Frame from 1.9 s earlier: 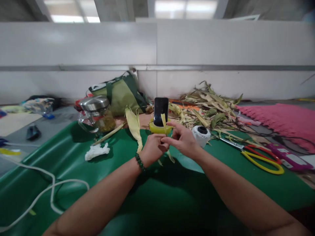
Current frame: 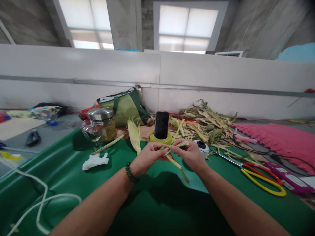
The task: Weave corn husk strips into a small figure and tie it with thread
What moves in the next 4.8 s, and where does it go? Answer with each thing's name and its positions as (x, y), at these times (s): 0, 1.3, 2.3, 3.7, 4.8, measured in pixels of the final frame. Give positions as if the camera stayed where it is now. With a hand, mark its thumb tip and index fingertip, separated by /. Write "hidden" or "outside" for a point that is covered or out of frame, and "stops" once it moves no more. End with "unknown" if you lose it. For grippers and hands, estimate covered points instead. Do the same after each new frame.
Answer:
woven corn husk strips: (168, 149) (168, 147) (167, 146) (167, 147) (173, 157)
left hand: (174, 150)/(174, 152) (173, 150)/(173, 153) (165, 149)/(162, 154) (170, 151)/(168, 154) (172, 165)/(168, 167)
right hand: (169, 147)/(172, 149) (167, 149)/(172, 159) (172, 149)/(177, 158) (170, 149)/(176, 144) (172, 148)/(171, 152)

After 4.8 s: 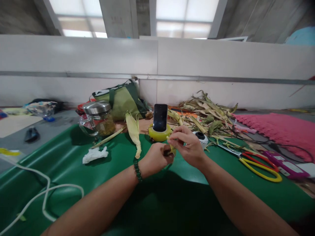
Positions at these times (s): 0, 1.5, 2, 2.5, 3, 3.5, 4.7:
woven corn husk strips: (171, 148) (166, 141) (164, 139) (168, 136) (162, 137) (171, 143) (173, 141)
left hand: (171, 156)/(166, 158) (175, 144)/(171, 150) (173, 144)/(168, 147) (173, 148)/(172, 143) (171, 140)/(166, 147) (179, 150)/(174, 148) (172, 155)/(167, 148)
right hand: (170, 140)/(169, 144) (174, 136)/(172, 139) (174, 136)/(179, 140) (173, 137)/(177, 140) (177, 131)/(176, 131) (175, 131)/(179, 139) (172, 146)/(171, 143)

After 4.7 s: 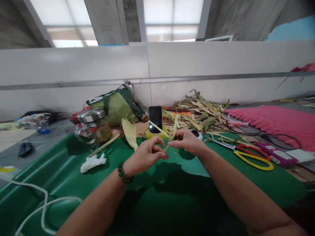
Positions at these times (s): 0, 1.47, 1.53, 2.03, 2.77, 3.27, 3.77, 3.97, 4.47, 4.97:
woven corn husk strips: (168, 141) (166, 141) (165, 141) (165, 140) (164, 146) (162, 148) (164, 150) (163, 151) (161, 141) (162, 140)
left hand: (168, 155)/(163, 148) (166, 150)/(166, 154) (166, 150)/(167, 150) (169, 146)/(167, 147) (168, 147)/(166, 153) (174, 155)/(168, 160) (172, 152)/(167, 158) (170, 150)/(167, 155) (166, 139)/(163, 143) (165, 145)/(163, 138)
right hand: (167, 146)/(167, 144) (164, 148)/(165, 146) (165, 146)/(165, 143) (164, 139)/(168, 142) (165, 140)/(166, 134) (160, 147)/(163, 153) (168, 154)/(174, 158) (168, 150)/(172, 154) (164, 146)/(164, 149) (164, 146)/(163, 143)

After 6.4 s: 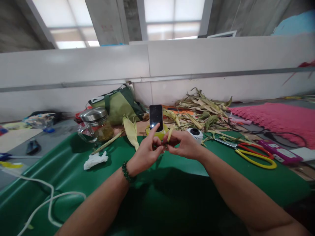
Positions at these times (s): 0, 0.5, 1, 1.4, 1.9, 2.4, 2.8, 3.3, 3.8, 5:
woven corn husk strips: (166, 140) (165, 139) (166, 141) (163, 140) (162, 141) (161, 144) (161, 144) (161, 146) (165, 142) (165, 144)
left hand: (167, 147)/(160, 124) (167, 149)/(165, 131) (168, 152)/(162, 154) (165, 143)/(166, 142) (167, 143)/(167, 145) (165, 141)/(161, 153) (166, 148)/(166, 152) (169, 151)/(165, 155) (169, 146)/(165, 146) (167, 155)/(166, 134)
right hand: (167, 147)/(165, 144) (169, 146)/(167, 143) (167, 146)/(168, 142) (166, 144)/(166, 141) (164, 141)/(167, 144) (165, 142)/(168, 146) (162, 145)/(165, 144) (162, 145)/(158, 144) (163, 152)/(163, 143) (168, 154)/(167, 154)

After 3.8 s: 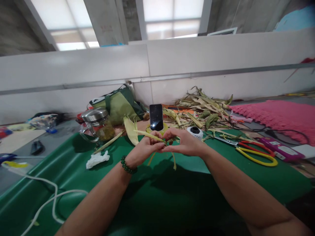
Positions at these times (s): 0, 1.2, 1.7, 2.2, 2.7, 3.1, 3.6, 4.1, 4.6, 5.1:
woven corn husk strips: (164, 141) (165, 143) (165, 140) (162, 141) (161, 141) (159, 141) (160, 143) (159, 142) (157, 132) (156, 132)
left hand: (168, 145)/(165, 144) (167, 153)/(166, 132) (165, 149)/(167, 139) (167, 143)/(161, 151) (167, 143)/(166, 149) (166, 144)/(165, 147) (168, 153)/(166, 158) unknown
right hand: (163, 150)/(163, 142) (168, 153)/(167, 153) (165, 148)/(166, 146) (165, 143)/(169, 140) (166, 141)/(168, 139) (166, 138)/(168, 138) (160, 145)/(164, 150) (161, 140)/(161, 144) (158, 142)/(163, 149) (159, 144)/(164, 150)

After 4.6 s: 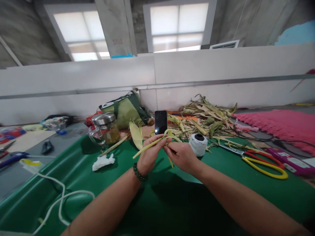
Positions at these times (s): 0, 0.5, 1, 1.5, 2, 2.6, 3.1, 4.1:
woven corn husk strips: (163, 138) (162, 137) (165, 140) (164, 140) (164, 142) (164, 142) (164, 146) (165, 147)
left hand: (170, 139)/(168, 135) (165, 136)/(166, 135) (170, 144)/(169, 142) (167, 139)/(166, 148) (167, 141)/(163, 151) (170, 142)/(165, 151) (171, 148)/(167, 155) (171, 154)/(171, 160)
right hand: (164, 147)/(168, 155) (164, 149)/(169, 155) (169, 145)/(169, 150) (172, 146)/(172, 151) (169, 147)/(171, 154) (168, 147)/(167, 142) (170, 148)/(171, 152) (168, 146)/(167, 149)

